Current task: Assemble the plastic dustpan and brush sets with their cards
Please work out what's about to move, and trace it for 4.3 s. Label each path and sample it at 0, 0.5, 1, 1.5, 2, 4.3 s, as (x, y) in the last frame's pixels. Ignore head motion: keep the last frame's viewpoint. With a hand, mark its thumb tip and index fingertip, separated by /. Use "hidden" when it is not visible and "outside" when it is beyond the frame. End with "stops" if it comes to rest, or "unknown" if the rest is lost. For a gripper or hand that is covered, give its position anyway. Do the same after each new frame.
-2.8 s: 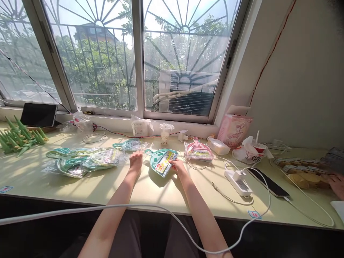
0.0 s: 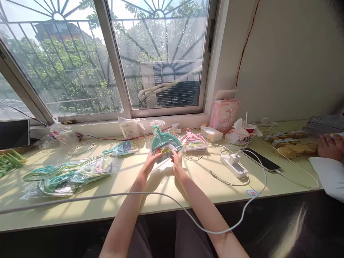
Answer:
teal dustpan set with brush and card: (165, 143) (166, 144) (163, 143) (167, 144) (167, 144) (162, 153)
clear plastic bag: (164, 140) (165, 142) (163, 142) (166, 144) (167, 143) (162, 153)
left hand: (164, 152)/(160, 147) (163, 153)/(160, 147) (161, 152)/(158, 146) (168, 155)/(165, 150) (169, 157)/(166, 151) unknown

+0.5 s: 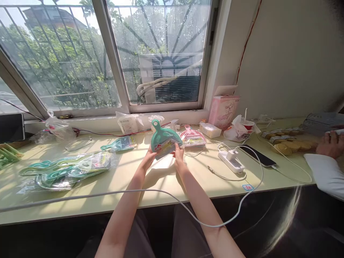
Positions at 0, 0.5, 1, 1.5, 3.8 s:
teal dustpan set with brush and card: (165, 140) (161, 139) (166, 140) (166, 140) (160, 149)
clear plastic bag: (164, 138) (161, 138) (165, 140) (166, 139) (160, 149)
left hand: (162, 149)/(159, 143) (160, 148)/(157, 142) (166, 151)/(163, 146) (167, 152)/(165, 147) unknown
right hand: (174, 142)/(172, 143) (167, 143)/(169, 142) (169, 146)/(174, 147) (167, 144)/(173, 146) (166, 147)/(171, 148)

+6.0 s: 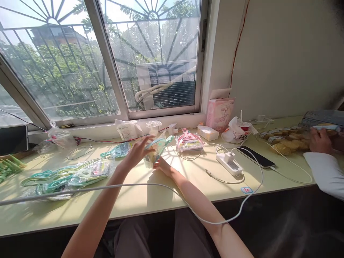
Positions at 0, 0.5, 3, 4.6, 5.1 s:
teal dustpan set with brush and card: (156, 150) (157, 147) (154, 150) (188, 143) (186, 144)
clear plastic bag: (156, 150) (157, 147) (154, 150) (188, 143) (186, 144)
left hand: (155, 147)/(155, 139) (148, 137)/(147, 141) (149, 157)/(147, 155) (140, 153)/(145, 156) (123, 160)/(122, 154)
right hand: (147, 168)/(151, 158) (145, 161)/(151, 154) (161, 153)/(162, 147) (190, 148)/(190, 152) (162, 160)/(160, 162)

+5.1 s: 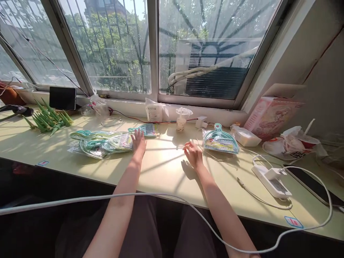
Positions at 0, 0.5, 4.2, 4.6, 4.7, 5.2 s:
teal plastic dustpan: (144, 130) (152, 134) (173, 141) (181, 147) (182, 147) (164, 135)
small teal hand brush: (146, 130) (153, 133) (173, 143) (180, 149) (182, 148) (186, 150)
colorful card with white back: (150, 130) (158, 133) (261, 190) stops
clear plastic bag: (144, 130) (152, 134) (119, 123) stops
left hand: (147, 140)/(147, 133) (156, 141)/(159, 143) (166, 136)/(164, 136) (183, 141)/(181, 137) (184, 141)/(181, 138) (157, 130)/(158, 132)
right hand: (186, 151)/(184, 153) (182, 148)/(179, 149) (238, 141)/(221, 142) (182, 143)/(184, 141) (183, 142)/(184, 142) (185, 142)/(186, 144)

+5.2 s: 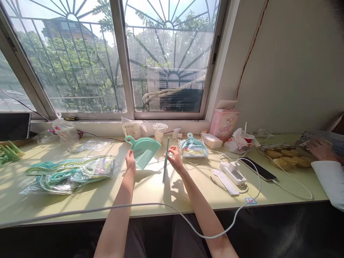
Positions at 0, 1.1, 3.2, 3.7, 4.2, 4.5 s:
teal plastic dustpan: (144, 150) hidden (163, 166) (163, 164) stops
small teal hand brush: (166, 161) (171, 173) (163, 166) (163, 165) stops
right hand: (165, 154)/(166, 155) (174, 164)/(171, 165) (165, 154)/(165, 154) (165, 155)/(164, 154) unknown

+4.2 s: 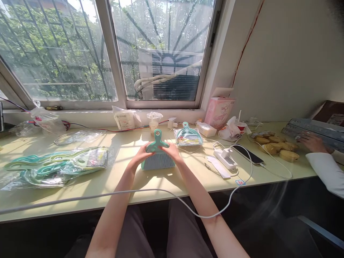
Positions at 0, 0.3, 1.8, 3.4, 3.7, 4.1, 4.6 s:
teal plastic dustpan: (158, 154) (155, 154) (149, 152) (151, 148) (150, 147) (159, 141) (162, 141)
small teal hand brush: (158, 155) (155, 155) (149, 153) (152, 148) (151, 148) (159, 141) (162, 141)
colorful card with white back: (219, 167) (219, 167) (147, 157) (152, 146) (150, 146) (161, 141) (164, 141)
clear plastic bag: (82, 138) (82, 138) (82, 138) (82, 138) (101, 142) (122, 147) (137, 175)
left hand: (158, 152)/(157, 146) (156, 153)/(154, 149) (143, 141)/(145, 146) unknown

